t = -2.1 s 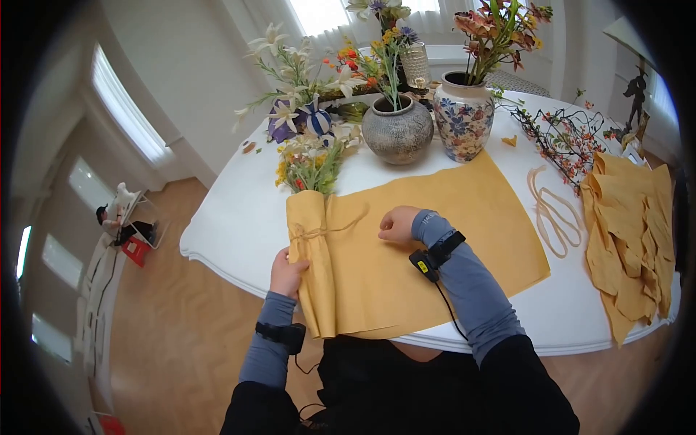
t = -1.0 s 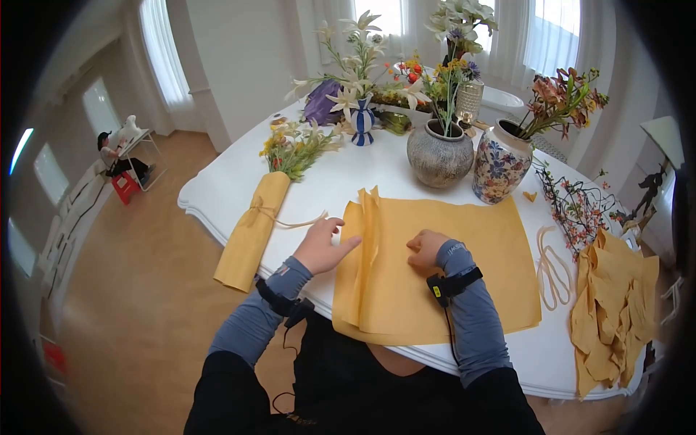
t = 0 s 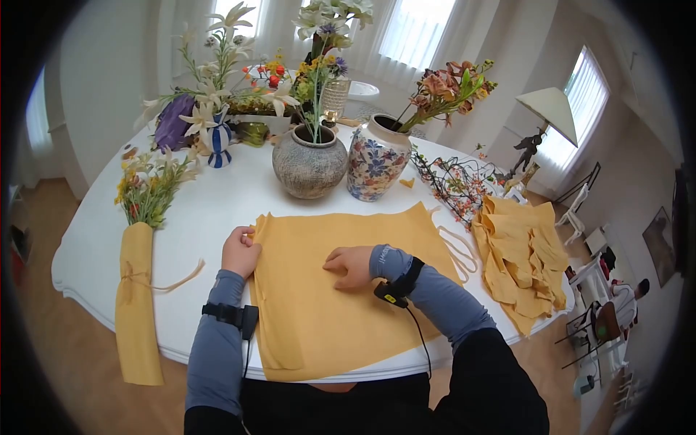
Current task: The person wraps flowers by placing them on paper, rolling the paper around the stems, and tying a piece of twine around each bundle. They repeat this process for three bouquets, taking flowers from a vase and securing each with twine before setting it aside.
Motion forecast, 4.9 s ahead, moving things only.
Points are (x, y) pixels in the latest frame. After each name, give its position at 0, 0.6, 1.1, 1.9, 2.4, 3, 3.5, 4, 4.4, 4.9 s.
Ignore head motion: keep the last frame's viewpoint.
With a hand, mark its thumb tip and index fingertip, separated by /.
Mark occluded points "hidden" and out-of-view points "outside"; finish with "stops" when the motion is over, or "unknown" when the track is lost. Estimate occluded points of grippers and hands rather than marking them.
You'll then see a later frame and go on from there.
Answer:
bunch of red, yellow and purple flowers: (312, 96) (312, 93) (315, 95) (325, 53) (319, 48) (277, 201) (273, 215) (260, 229) (268, 224) (264, 223)
left hand: (257, 246)/(253, 234) (261, 239)/(251, 242) (263, 242)/(256, 245) (264, 239)/(259, 241) (258, 245)/(254, 247) (252, 254)/(246, 251) (252, 253)/(245, 253) (250, 252)/(243, 253) (245, 248)/(240, 245) (239, 245)/(235, 244)
right hand: (338, 284)/(328, 267) (312, 124)/(321, 119) (308, 133)/(323, 125) (317, 101)/(326, 100) (310, 105)/(313, 99) (317, 268)/(318, 262) (300, 277)/(297, 274) (281, 294)/(296, 299) (281, 286)/(287, 293) (281, 286)/(286, 268)

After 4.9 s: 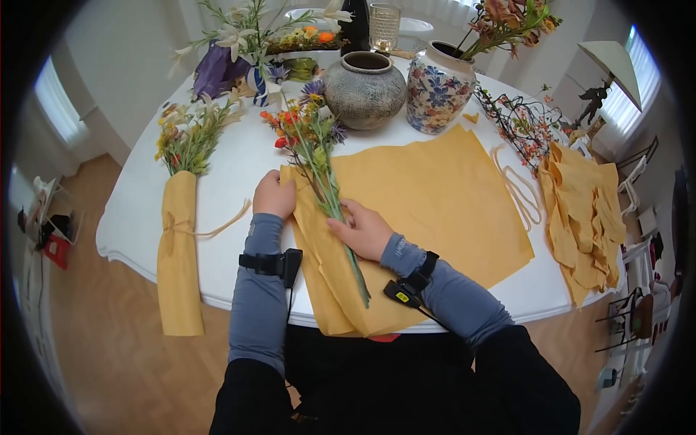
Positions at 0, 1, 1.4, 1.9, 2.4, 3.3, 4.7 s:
bunch of red, yellow and purple flowers: (314, 157) (310, 143) (310, 143) (312, 143) (309, 143) (299, 145) (280, 129)
yellow wrapping paper sheet: (411, 228) (408, 226) (407, 226) (406, 226) (405, 227) (395, 227) (375, 211)
left hand: (287, 181)/(284, 181) (320, 192)/(318, 179) (318, 193)/(320, 185) (318, 182)/(312, 196) (322, 179)/(323, 178) (318, 187)/(304, 174) (314, 168)/(322, 158)
right hand: (332, 224)/(339, 205) (345, 210)/(347, 216) (343, 218)/(353, 224) (348, 223)/(361, 225) (339, 238)/(351, 238) (334, 242)/(348, 226) (332, 232)/(320, 241)

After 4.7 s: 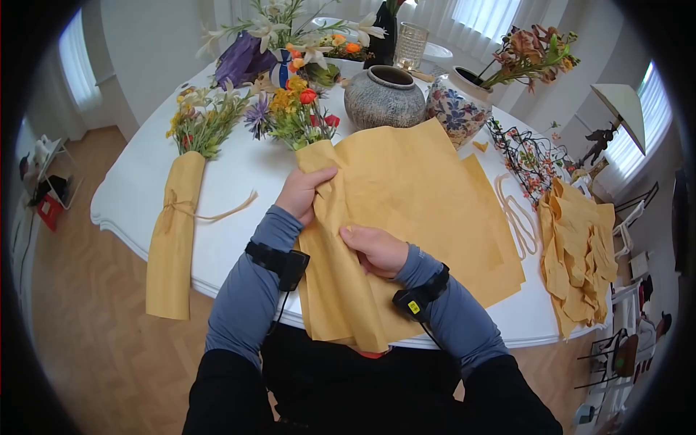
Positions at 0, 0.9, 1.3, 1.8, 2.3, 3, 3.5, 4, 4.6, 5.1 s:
bunch of red, yellow and purple flowers: (304, 124) (297, 107) (299, 118) (303, 117) (305, 115) (299, 130) (305, 103) (298, 119) (294, 123) (296, 106)
yellow wrapping paper sheet: (383, 220) (363, 217) (358, 217) (358, 226) (354, 228) (353, 236) (342, 228) (345, 234) (344, 236) (338, 233)
left hand: (330, 168)/(338, 160) (304, 147)/(332, 141) (321, 155)/(327, 153) (306, 150)/(323, 154) (311, 151)/(336, 151) (331, 169)/(313, 163) (309, 148)/(337, 147) (325, 162)/(337, 160) (324, 161)/(327, 158) (304, 157)/(329, 153)
right hand: (341, 232)/(326, 241) (347, 230)/(327, 233) (342, 222)/(327, 232) (340, 236)/(331, 228) (343, 239)/(323, 231) (330, 250)/(335, 232) (338, 243)/(324, 228) (336, 255)/(324, 244) stops

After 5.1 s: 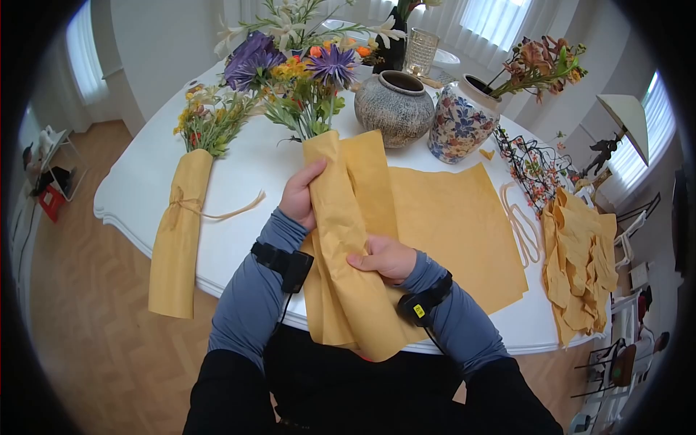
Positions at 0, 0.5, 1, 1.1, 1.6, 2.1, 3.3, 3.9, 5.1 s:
bunch of red, yellow and purple flowers: (310, 109) (316, 122) (312, 115) (312, 115) (309, 120) (303, 130) (340, 128) (338, 129) (335, 128)
yellow wrapping paper sheet: (347, 237) (345, 237) (347, 239) (347, 240) (349, 241) (354, 244) (377, 238) (372, 242) (366, 243)
piece of tan twine: (520, 228) (520, 228) (520, 228) (520, 228) (520, 228) (520, 228) (520, 228) (529, 217) (495, 197)
left hand: (315, 159)/(341, 157) (336, 164)/(336, 159) (319, 152)/(353, 151) (321, 157)/(353, 160) (327, 159)/(344, 160) (326, 164)/(332, 160) (354, 187)/(358, 178) (346, 191)/(348, 180) (343, 190)/(346, 181)
right hand: (349, 255)/(330, 246) (339, 250)/(348, 233) (358, 244)/(334, 236) (356, 246)/(332, 240) (356, 268)/(353, 241) (353, 254)/(346, 229) (368, 254)/(350, 228) (497, 203)/(495, 206) (510, 197)/(507, 182)

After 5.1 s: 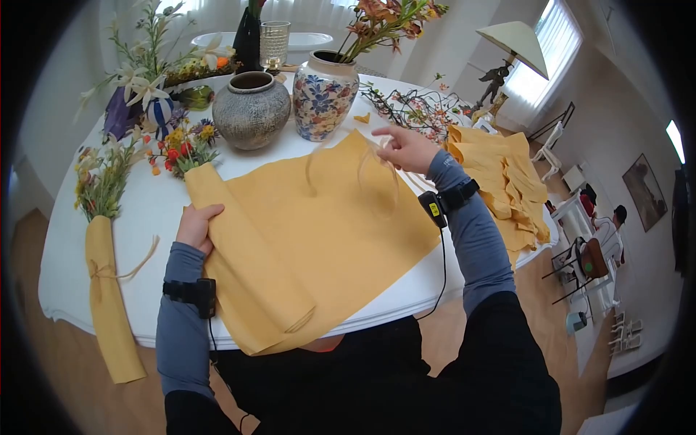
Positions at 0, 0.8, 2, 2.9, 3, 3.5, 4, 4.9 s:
bunch of red, yellow and purple flowers: (190, 152) (189, 150) (202, 158) stops
piece of tan twine: (368, 158) (360, 187) (331, 203) (285, 210) (284, 210) (262, 213) (251, 213) (220, 220)
left hand: (217, 207)/(220, 197) (217, 202)/(220, 193) (238, 209)/(243, 207) (233, 222)/(224, 247) (234, 234)/(222, 252) (189, 193)/(187, 193) (180, 230)/(183, 226) (211, 209)/(218, 183)
right hand: (380, 153)/(375, 139) (300, 179)/(303, 179) (245, 223)/(243, 222) (288, 198)/(292, 195) (291, 194)/(293, 193) (298, 170)/(298, 180) (307, 167)/(294, 173) (222, 224)/(222, 225)

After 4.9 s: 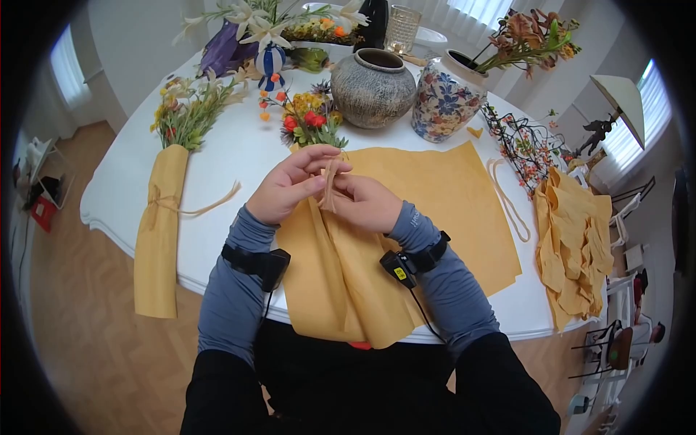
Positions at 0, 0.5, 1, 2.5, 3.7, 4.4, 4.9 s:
piece of tan twine: (328, 194) (331, 185) (320, 192) (346, 193) (341, 187) (355, 189) (355, 200)
left hand: (322, 179)/(335, 153) (329, 179)/(341, 143) (317, 159)/(317, 125) (339, 195)/(342, 190) (339, 197)/(341, 185) (318, 168)/(318, 179) (328, 175)/(319, 188)
right hand: (325, 198)/(323, 198) (319, 200)/(329, 208) (319, 202)/(322, 215) (343, 174)/(341, 183) (344, 187)/(342, 185) (368, 174)/(365, 187) (386, 188)/(385, 197)

